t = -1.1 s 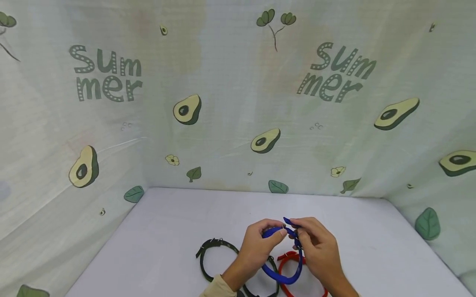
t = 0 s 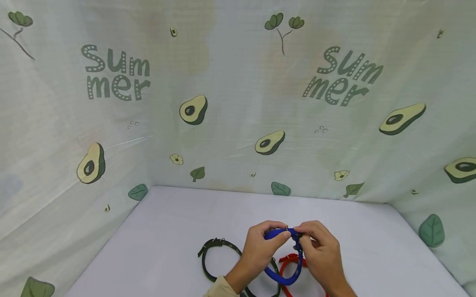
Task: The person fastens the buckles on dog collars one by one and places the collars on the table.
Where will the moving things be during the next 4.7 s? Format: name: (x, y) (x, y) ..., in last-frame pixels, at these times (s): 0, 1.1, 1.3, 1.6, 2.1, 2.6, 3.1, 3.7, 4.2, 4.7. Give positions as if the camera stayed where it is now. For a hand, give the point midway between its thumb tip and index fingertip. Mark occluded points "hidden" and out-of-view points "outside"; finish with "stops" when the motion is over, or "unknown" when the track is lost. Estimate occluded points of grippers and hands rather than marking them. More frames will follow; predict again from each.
blue dog collar: (283, 256) (281, 253) (279, 249) (279, 248) (279, 248) (280, 249) (280, 250) (279, 254) (301, 265) (313, 264)
left hand: (292, 232) (288, 229) (283, 226) (282, 224) (278, 222) (278, 222) (279, 224) (276, 228) (290, 243) (302, 258)
right hand: (302, 233) (300, 229) (297, 230) (292, 231) (291, 231) (292, 234) (294, 233) (298, 252) (319, 257) (325, 254)

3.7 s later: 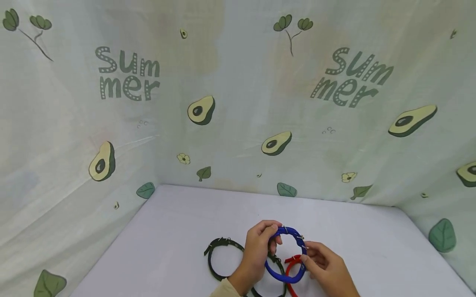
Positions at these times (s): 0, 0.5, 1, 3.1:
blue dog collar: (286, 254) (308, 266) (320, 265) (359, 282)
left hand: (283, 229) (297, 244) (309, 259) (345, 288)
right hand: (304, 253) (326, 259) (332, 256) (373, 279)

